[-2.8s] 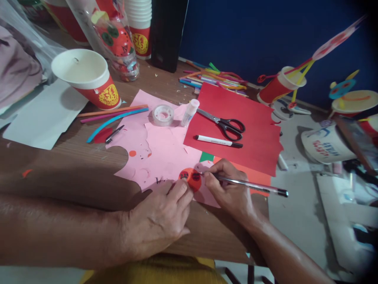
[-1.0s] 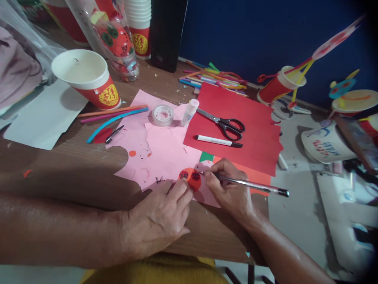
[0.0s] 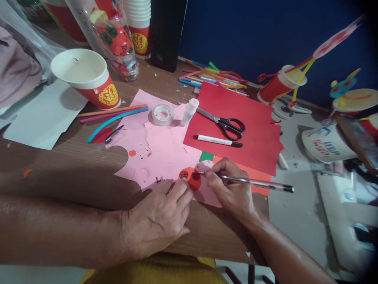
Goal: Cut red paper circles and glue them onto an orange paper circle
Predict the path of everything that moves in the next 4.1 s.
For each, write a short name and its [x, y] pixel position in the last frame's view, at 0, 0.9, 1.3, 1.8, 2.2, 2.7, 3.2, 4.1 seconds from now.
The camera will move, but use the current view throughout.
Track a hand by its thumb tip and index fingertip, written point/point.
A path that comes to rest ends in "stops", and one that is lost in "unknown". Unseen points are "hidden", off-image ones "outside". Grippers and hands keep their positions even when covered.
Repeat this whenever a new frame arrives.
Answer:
clear ballpoint pen with black end: [249, 181] [245, 172] [243, 169] [236, 148] stops
left hand: [189, 226]/[185, 200] [192, 227]/[194, 192] [193, 225]/[190, 195] [192, 221]/[192, 195] [190, 221]/[192, 196] [190, 220]/[188, 198] [182, 173]/[177, 179] [173, 169]/[173, 176]
right hand: [208, 171]/[212, 177] [221, 157]/[222, 149] [232, 151]/[228, 142] [245, 147]/[235, 132] [234, 155]/[220, 147] [194, 186]/[187, 180] [193, 186]/[186, 178] [200, 180]/[196, 169]

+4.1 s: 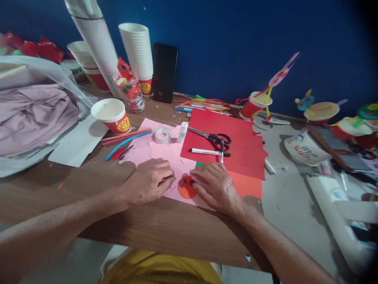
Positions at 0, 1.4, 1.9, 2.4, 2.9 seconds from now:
orange paper circle with red dots: [187, 187] [177, 162] [174, 159] [175, 157] [180, 154]
left hand: [173, 176]/[173, 183] [173, 161]/[172, 170] [169, 158]/[170, 167] [173, 161]/[174, 163] [171, 157]/[172, 158]
right hand: [195, 184]/[191, 175] [178, 177]/[184, 150] [183, 166]/[182, 165] [186, 166]/[187, 172] [187, 163]/[187, 169]

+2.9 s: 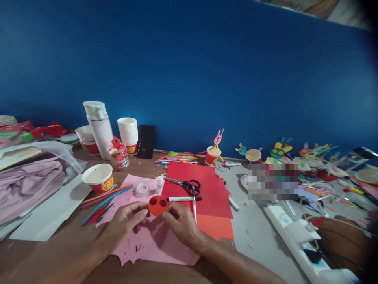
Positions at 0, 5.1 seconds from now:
orange paper circle with red dots: [158, 206] [155, 227]

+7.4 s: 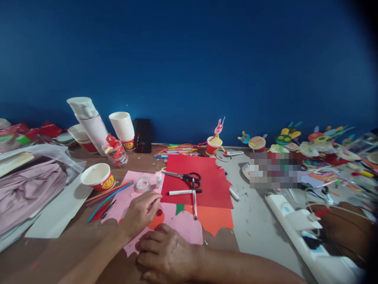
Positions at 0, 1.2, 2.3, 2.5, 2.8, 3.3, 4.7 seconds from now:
green paper scrap: [180, 208] [180, 208] [178, 209] [176, 209] [177, 206] [177, 200] [155, 197]
left hand: [158, 199]/[162, 199] [164, 208]/[165, 206] [160, 199]/[159, 210] [159, 200]/[159, 211] [159, 205]/[158, 216] [169, 237]/[172, 242] [153, 198]/[151, 203]
right hand: [141, 279]/[140, 261] [195, 188]/[193, 189] [182, 207]/[178, 204] [180, 204]/[179, 205] [179, 204]/[181, 209] [181, 198]/[177, 200] [178, 202]/[175, 202]

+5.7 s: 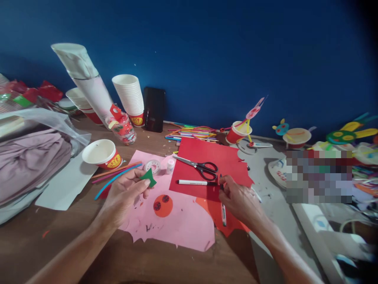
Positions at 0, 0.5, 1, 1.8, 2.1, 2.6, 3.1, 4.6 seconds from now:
clear ballpoint pen with black end: [223, 205] [192, 204] stops
green paper scrap: [149, 178] [158, 186] [160, 188] [155, 186] [157, 188] [161, 190] [161, 191] [183, 253]
black-handled scissors: [198, 166] [197, 167] [200, 165] [175, 192] [167, 202] [165, 204] [166, 205] [204, 163]
left hand: [150, 181]/[146, 181] [158, 185]/[156, 188] [157, 189]/[157, 191] [153, 187]/[150, 191] [155, 188]/[153, 193] [159, 191]/[154, 194] [159, 190]/[156, 195] [151, 190]/[157, 189]
right hand: [226, 192]/[221, 184] [212, 174]/[206, 172] [211, 172]/[204, 163] [190, 217]/[178, 199] [173, 228]/[170, 209] [171, 228]/[167, 210] [170, 228]/[170, 212] [204, 171]/[207, 163]

